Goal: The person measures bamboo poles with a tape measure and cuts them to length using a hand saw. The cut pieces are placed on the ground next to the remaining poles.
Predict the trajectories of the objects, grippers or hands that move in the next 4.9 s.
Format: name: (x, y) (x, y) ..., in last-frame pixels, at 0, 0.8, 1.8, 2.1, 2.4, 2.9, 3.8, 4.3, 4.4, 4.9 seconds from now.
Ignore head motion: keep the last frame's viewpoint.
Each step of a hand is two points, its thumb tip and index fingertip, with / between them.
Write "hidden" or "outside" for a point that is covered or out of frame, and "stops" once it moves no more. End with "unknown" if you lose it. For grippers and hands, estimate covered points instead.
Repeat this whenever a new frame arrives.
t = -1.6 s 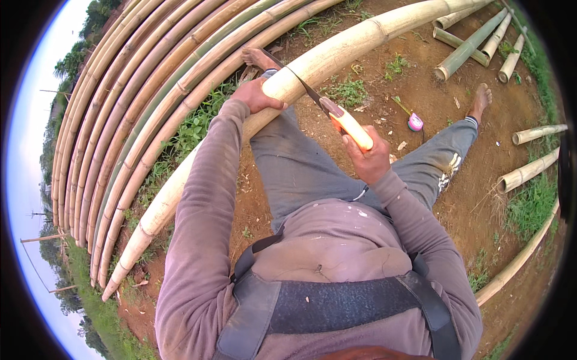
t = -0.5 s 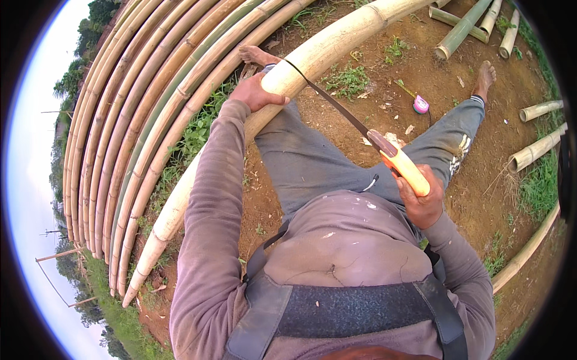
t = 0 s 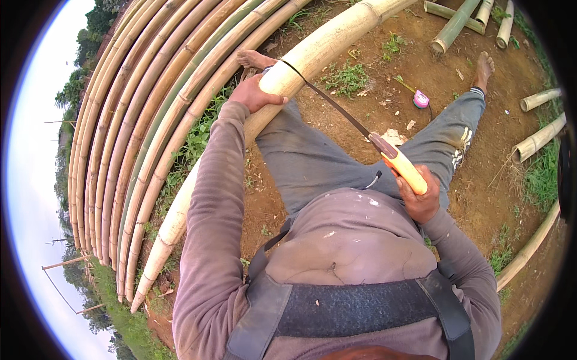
hand saw with orange handle: (379, 142) (341, 91) (381, 132) (347, 90) (376, 124) (396, 132) (384, 130) (372, 129) (374, 122) (417, 70)
long bamboo pole with dark spots: (183, 200) (171, 224) (165, 239) (243, 120) (245, 110) (242, 121) (181, 206) (235, 132) (232, 134) (179, 206)
left hand: (285, 101)/(270, 80) (280, 98)/(265, 77) (274, 97)/(262, 81) (274, 92)/(261, 71) (274, 88)/(261, 68) (275, 97)/(261, 77) (280, 121)/(261, 82) (266, 109)/(258, 79) (263, 109)/(255, 83) (270, 117)/(255, 85)
right hand: (394, 177)/(402, 168) (340, 116)/(350, 109) (373, 164)/(382, 153) (339, 114)/(351, 110) (363, 155)/(372, 146) (382, 159)/(386, 152) (393, 170)/(396, 166) (380, 165)/(381, 158) (379, 162)/(380, 153) (417, 109)/(410, 103)

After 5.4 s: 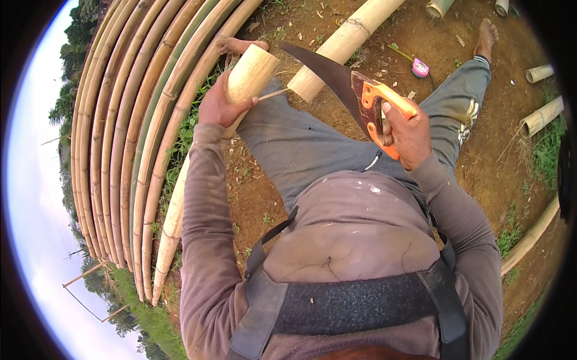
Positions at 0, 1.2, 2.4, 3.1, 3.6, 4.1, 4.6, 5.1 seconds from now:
hand saw with orange handle: (356, 92) (349, 113) (491, 160) (504, 147) stops
long bamboo pole with dark spots: (177, 202) (162, 189) (144, 196) (140, 186) (125, 215) (126, 235) (122, 252) (129, 239)
thin bamboo strip: (273, 94) (249, 92) (241, 46) outside (270, 40) (277, 75) (245, 202) (293, 130)
left hand: (255, 101)/(232, 72) (235, 67)/(213, 46) (216, 56)/(184, 35) (219, 65)/(185, 36) (190, 52)/(153, 28) (184, 56)/(143, 29) (162, 59)/(120, 35) (189, 61)/(148, 31)
right hand: (385, 103)/(381, 102) (413, 109)/(407, 118) (490, 141)/(505, 143) outside (331, 124)/(332, 122) (319, 87)/(309, 61) (257, 191)/(258, 188) (224, 37)/(229, 22)

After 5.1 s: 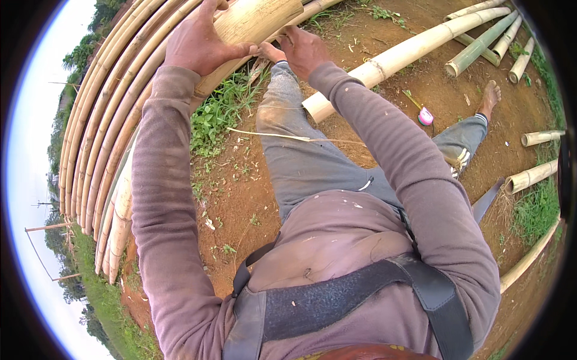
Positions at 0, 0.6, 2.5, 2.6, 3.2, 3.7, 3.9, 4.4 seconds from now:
long bamboo pole with dark spots: (126, 189) (176, 169) (275, 72) (277, 70) (258, 103) (334, 84) (369, 82) (417, 84)
left hand: (248, 48)/(223, 6) (286, 88)/(263, 53) (209, 148)/(195, 122) (210, 144)/(197, 120) (226, 143)/(214, 118) (225, 188)/(215, 140) (239, 178)/(235, 140) (359, 122)/(355, 85)
right hand: (277, 41)/(284, 30) (315, 81)/(310, 86) (334, 82)/(341, 83) (341, 92)/(348, 92) (321, 101)/(325, 105) (400, 45)/(392, 48) (452, 47)/(441, 48) (419, 77)/(411, 79)

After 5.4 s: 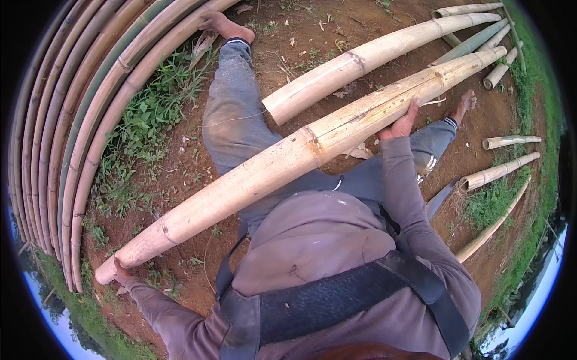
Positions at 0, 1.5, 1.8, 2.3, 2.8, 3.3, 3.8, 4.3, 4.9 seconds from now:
long bamboo pole with dark spots: (311, 147) (413, 79) (430, 78) (435, 75) (460, 77) (452, 58) (449, 86) (466, 95) (475, 95)
shorter pale bamboo section: (370, 56) (370, 56) (370, 56) (370, 56) (370, 56) (370, 56) (370, 56) (406, 41) (436, 43)
left hand: (111, 257)/(113, 269) (240, 30)/(228, 41) (212, 92)/(206, 98) (212, 151)/(211, 152) (201, 159)/(209, 150) (206, 140)/(225, 151) (350, 119)/(357, 124) (298, 98)/(278, 80) (376, 64)/(373, 66)
right hand: (419, 99)/(398, 88) (380, 90)/(372, 91) (411, 67)/(409, 76) (385, 108)/(374, 108) (415, 70)/(395, 70) (382, 69)/(391, 79) (421, 103)/(425, 114) (408, 123)/(419, 129) (413, 130)/(423, 137)

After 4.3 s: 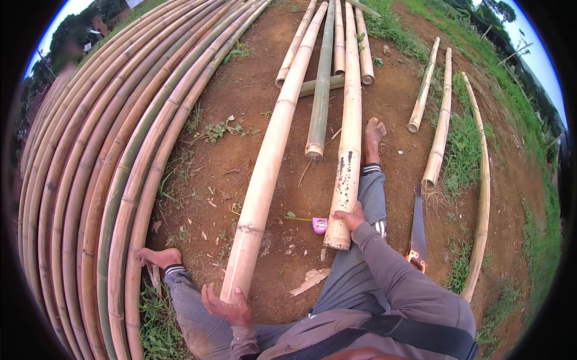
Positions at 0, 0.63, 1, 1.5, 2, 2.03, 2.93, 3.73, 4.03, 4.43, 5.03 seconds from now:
long bamboo pole with dark spots: (351, 135) (353, 124) (355, 130) (352, 126) (352, 109) stops
shorter pale bamboo section: (275, 139) (304, 102) (311, 77) (299, 82) (255, 141) (259, 142) (332, 144) (433, 101) stops
left hand: (236, 289)/(214, 286) (269, 193)/(271, 192) (293, 146)/(276, 153) (252, 198)/(230, 198) (155, 264)/(139, 261) (157, 266)/(141, 259) (179, 301)/(179, 279) (325, 254)/(321, 238) (264, 305)/(252, 293) (227, 328)/(203, 317) (225, 329)/(207, 323)
right hand: (332, 214)/(346, 202) (341, 213)/(356, 203) (337, 220)/(357, 200) (337, 207)/(355, 193) (269, 165)/(244, 170) (268, 167)/(242, 171) (397, 115)/(380, 115) (383, 268)/(389, 259) (365, 245)/(374, 227) (393, 250)/(404, 239) (387, 255)/(400, 237)

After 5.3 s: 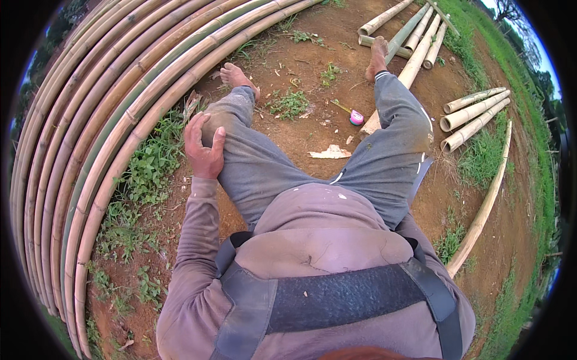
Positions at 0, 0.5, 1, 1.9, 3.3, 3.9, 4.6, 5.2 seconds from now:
hand saw with orange handle: (419, 180) (419, 180) (419, 180) (419, 180) outside outside outside outside
pink tape measure: (356, 118) (356, 118) (354, 117) (297, 114) outside outside outside outside
left hand: (222, 130)/(208, 115) (231, 154)/(227, 149) (199, 123)/(197, 122) (295, 123)/(301, 124) outside outside outside outside
right hand: (352, 91)/(364, 79) (373, 116)/(378, 114) (355, 135)/(356, 122) (386, 215)/(397, 220) outside outside outside outside

